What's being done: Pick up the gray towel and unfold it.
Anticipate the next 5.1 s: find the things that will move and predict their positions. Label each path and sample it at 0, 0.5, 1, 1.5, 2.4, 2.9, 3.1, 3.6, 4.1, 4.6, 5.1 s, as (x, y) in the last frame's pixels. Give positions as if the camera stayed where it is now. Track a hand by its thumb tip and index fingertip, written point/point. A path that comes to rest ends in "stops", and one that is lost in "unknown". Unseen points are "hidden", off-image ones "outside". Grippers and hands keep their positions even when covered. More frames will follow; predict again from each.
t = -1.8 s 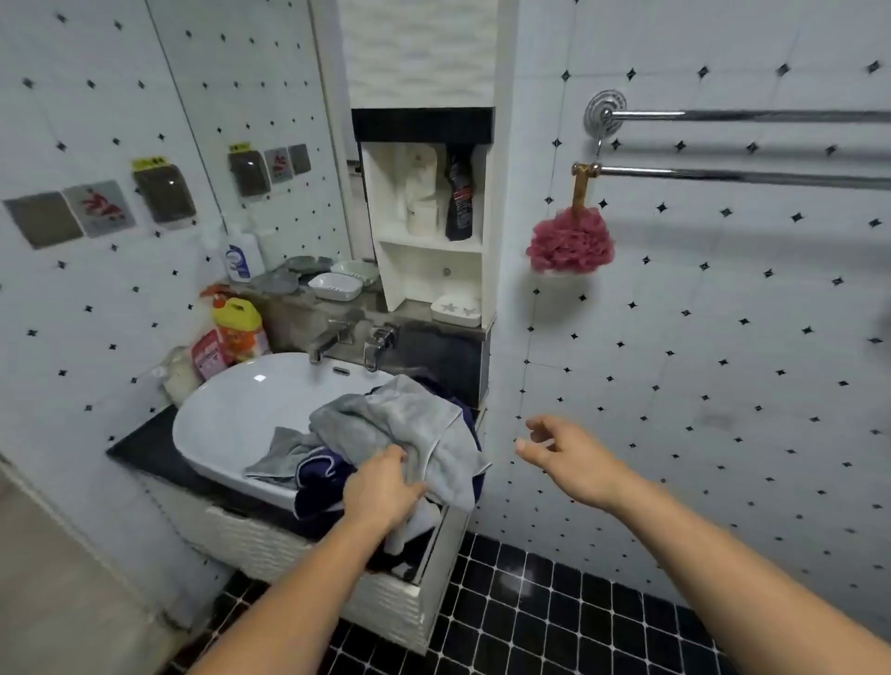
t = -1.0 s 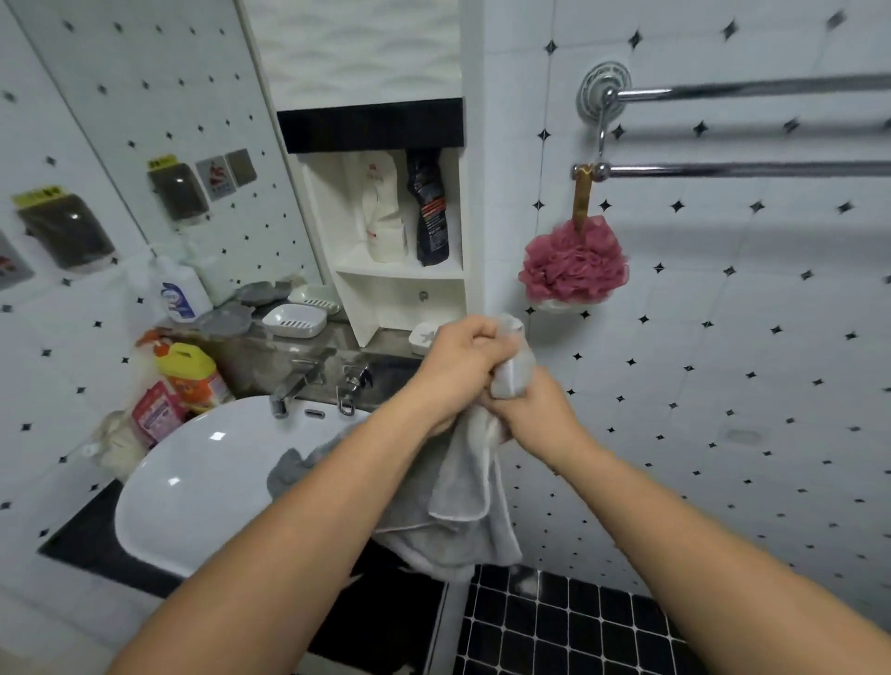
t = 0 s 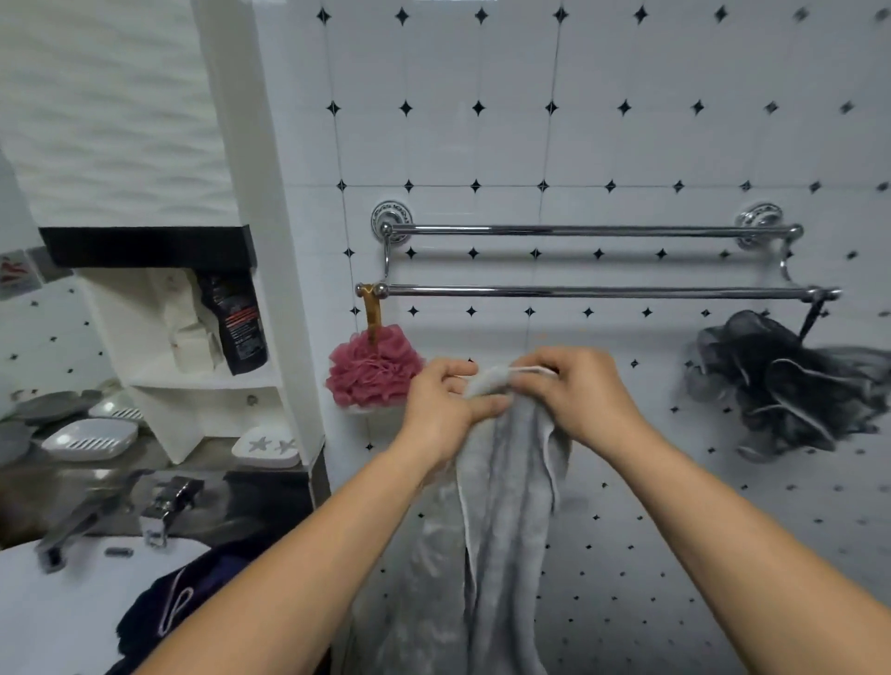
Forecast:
gray towel: (494, 536) (601, 516) (596, 516) (601, 495) (563, 527) (536, 556) (502, 551) (465, 532) (525, 544) (515, 540) (505, 494)
left hand: (506, 407)/(479, 375) (595, 478)/(580, 458) (571, 346)/(569, 372) (499, 525)/(495, 509) (380, 433)/(382, 443) (516, 400)/(506, 393) (519, 389)/(527, 383) (468, 373)/(484, 371) (502, 392)/(517, 376) (416, 354)/(431, 346) (378, 354)/(397, 350)
right hand: (510, 378)/(504, 375) (579, 296)/(576, 298) (603, 392)/(595, 312) (668, 278)/(671, 284) (703, 329)/(712, 339) (548, 395)/(543, 386) (513, 391)/(507, 381) (470, 381)/(483, 390) (505, 388)/(528, 405) (626, 575)/(642, 555) (646, 500)/(660, 471)

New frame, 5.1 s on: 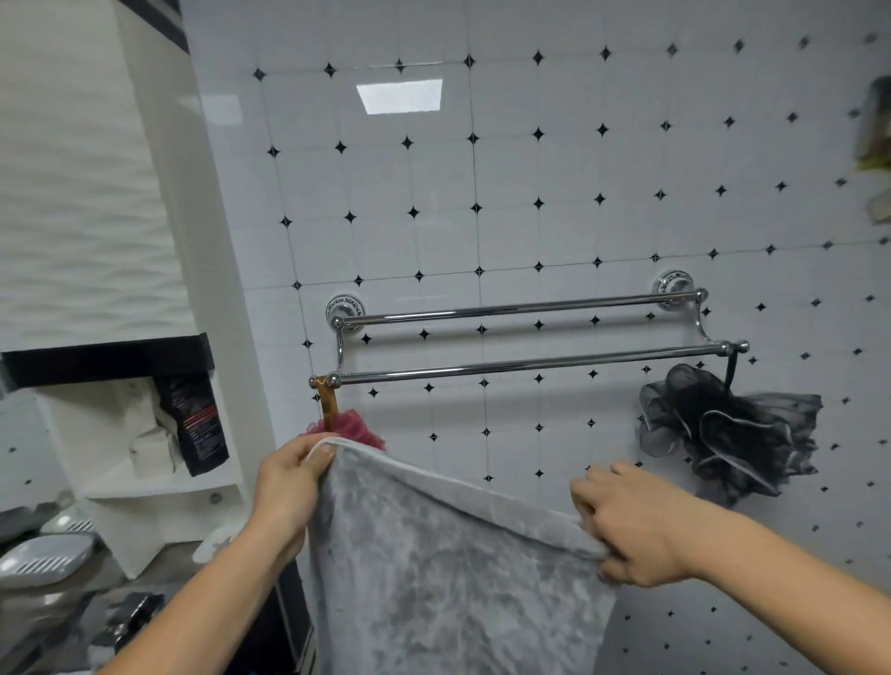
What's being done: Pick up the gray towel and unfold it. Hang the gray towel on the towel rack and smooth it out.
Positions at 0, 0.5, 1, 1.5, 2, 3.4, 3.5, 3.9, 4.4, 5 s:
gray towel: (457, 578) (408, 575) (403, 598) (435, 601) (516, 647) (523, 545) (524, 521) (511, 427) (508, 355) (514, 354)
left hand: (328, 443)/(345, 438) (349, 431)/(367, 427) (349, 393)/(363, 391) (311, 442)/(320, 441) (401, 536)/(396, 543) (391, 448)/(396, 463) (397, 440)/(407, 453) (407, 367)/(413, 363) (409, 307)/(407, 294) (422, 315)/(406, 306)
right hand: (593, 568)/(606, 535) (534, 535)/(519, 485) (468, 594)/(466, 576) (586, 453)/(595, 475) (595, 469)/(588, 465) (622, 432)/(619, 430) (617, 423)/(616, 424) (599, 342)/(598, 345) (617, 277)/(616, 273) (607, 292)/(624, 296)

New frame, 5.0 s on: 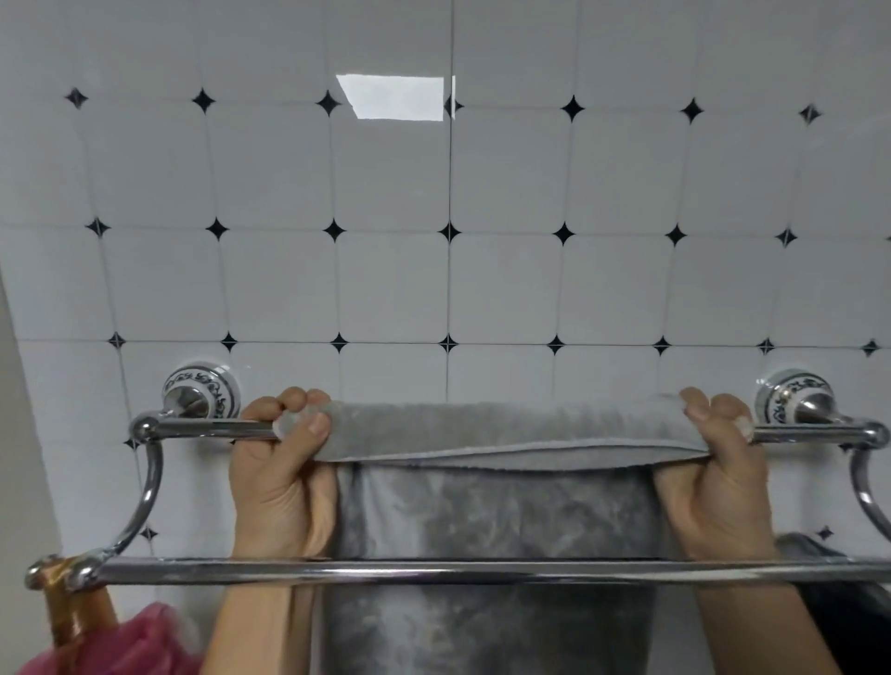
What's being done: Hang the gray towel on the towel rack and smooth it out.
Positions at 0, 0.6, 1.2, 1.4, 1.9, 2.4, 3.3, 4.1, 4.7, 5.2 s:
gray towel: (494, 529) (495, 552) (497, 632) (496, 629) (492, 582) (488, 595) outside outside outside outside
left hand: (326, 424)/(280, 414) (302, 425)/(315, 451) (327, 547)/(329, 594) (330, 647)/outside outside outside (275, 483)/(284, 461) (295, 411)/(287, 435) (273, 474)/(264, 470) (265, 457)/(253, 456)
right hand: (681, 406)/(722, 424) (718, 419)/(683, 485) (667, 571)/(663, 620) (663, 662)/outside outside outside (719, 424)/(709, 411) (776, 415)/(786, 421) (768, 489)/(794, 476) (708, 556)/(731, 544)

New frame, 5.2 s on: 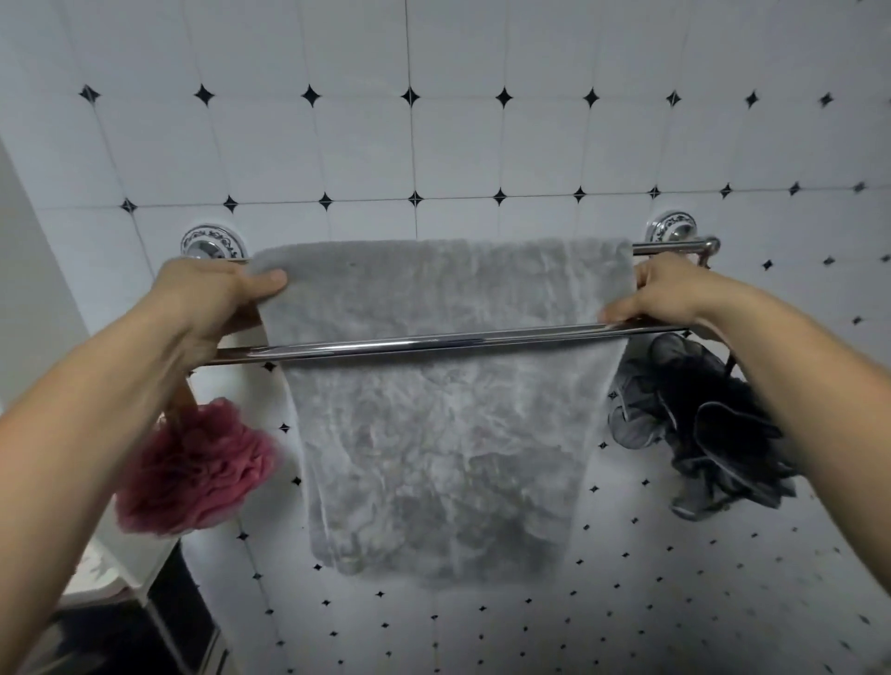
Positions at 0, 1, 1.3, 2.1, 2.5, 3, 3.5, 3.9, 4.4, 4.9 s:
gray towel: (445, 411) (450, 410) (445, 398) (459, 399) (460, 393) (456, 392) (455, 398) (456, 413) (458, 394) (458, 394)
left hand: (287, 283)/(278, 282) (273, 248)/(261, 270) (280, 206)/(267, 234) (327, 255)/(329, 232) (368, 489)/(359, 463) (354, 464)/(345, 453) (366, 451)/(358, 436) (366, 545)/(361, 528) (292, 665)/(304, 627) outside
right hand: (596, 324)/(612, 318) (589, 259)/(601, 245) (603, 240)/(603, 232) (601, 337)/(622, 382) (558, 466)/(559, 447) (558, 427)/(576, 398) (552, 433)/(552, 417) (555, 565)/(558, 546) (523, 653)/(552, 662) outside

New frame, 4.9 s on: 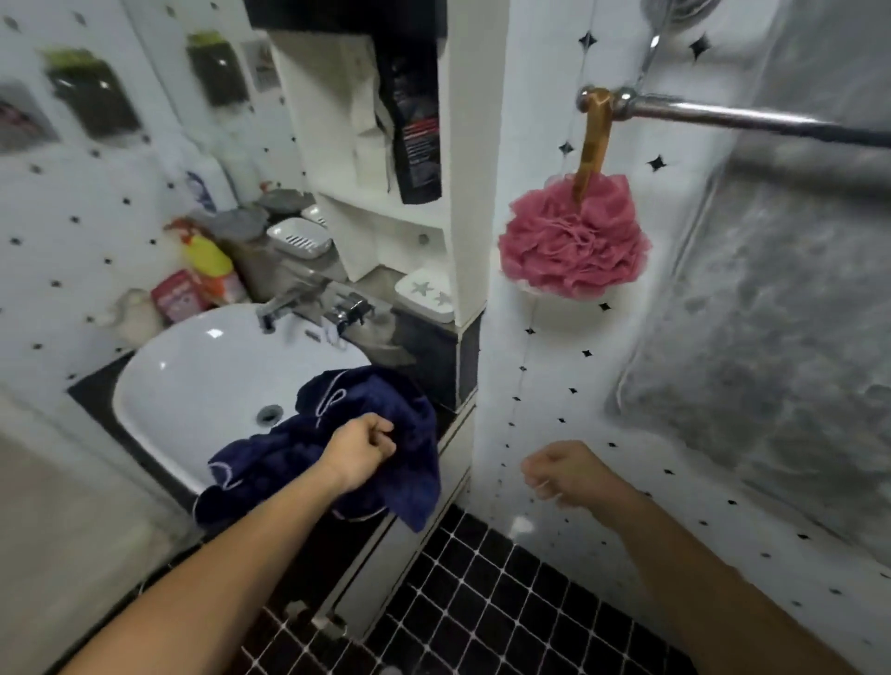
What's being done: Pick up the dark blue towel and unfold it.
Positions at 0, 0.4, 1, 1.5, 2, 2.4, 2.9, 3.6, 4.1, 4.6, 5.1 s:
dark blue towel: (327, 445) (330, 444) (320, 427) (353, 505) outside outside outside outside outside outside (751, 627)
left hand: (384, 451)/(389, 439) (317, 419)/(306, 397) (368, 350)/(371, 361) (536, 531)/(554, 507) (770, 442)/(800, 473) outside outside outside outside outside (877, 197)/outside
right hand: (523, 468)/(529, 479) (356, 409)/(360, 417) (357, 365)/(369, 350) (654, 519)/(692, 484) outside outside outside outside outside outside outside

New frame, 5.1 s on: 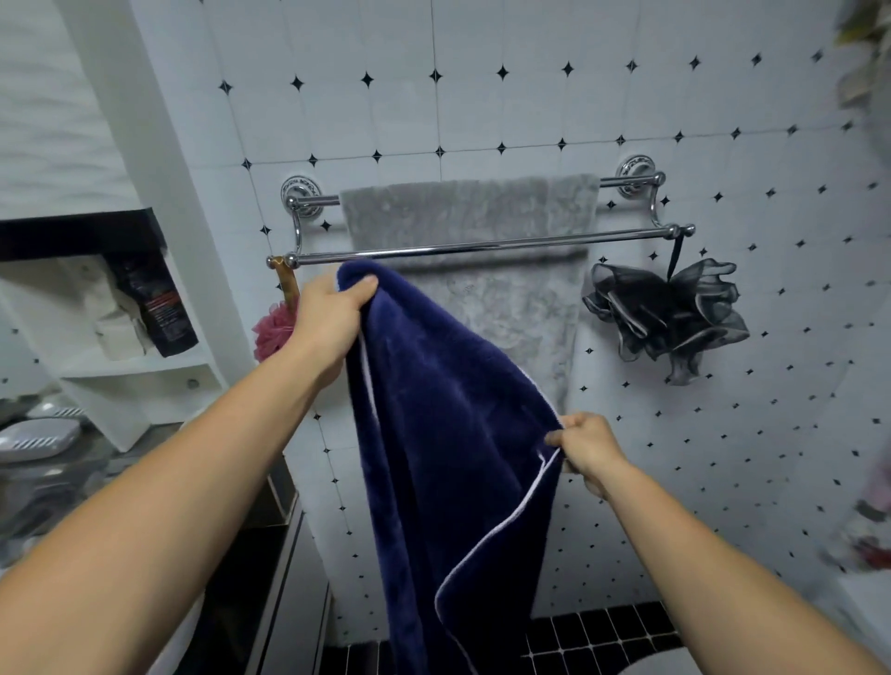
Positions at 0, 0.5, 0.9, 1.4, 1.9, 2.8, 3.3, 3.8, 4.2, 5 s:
dark blue towel: (452, 466) (482, 504) (483, 471) (499, 472) (461, 499) (442, 527) (455, 530) (442, 535) (438, 541) (436, 529)
left hand: (374, 278)/(379, 283) (420, 394)/(422, 373) (433, 469)/(460, 464) (433, 468)/(432, 493) (440, 387)/(447, 397) (416, 435)/(407, 429) (427, 423)/(428, 417) (400, 430)/(401, 423) (416, 418)/(415, 411) (371, 429)/(378, 419)
right hand: (549, 446)/(546, 439) (520, 353)/(509, 340) (518, 320)/(497, 298) (583, 320)/(561, 292) (475, 408)/(464, 382) (428, 402)/(436, 392) (428, 411)/(415, 381) (439, 407)/(446, 406) (434, 413)/(452, 401) (573, 475)/(595, 469)

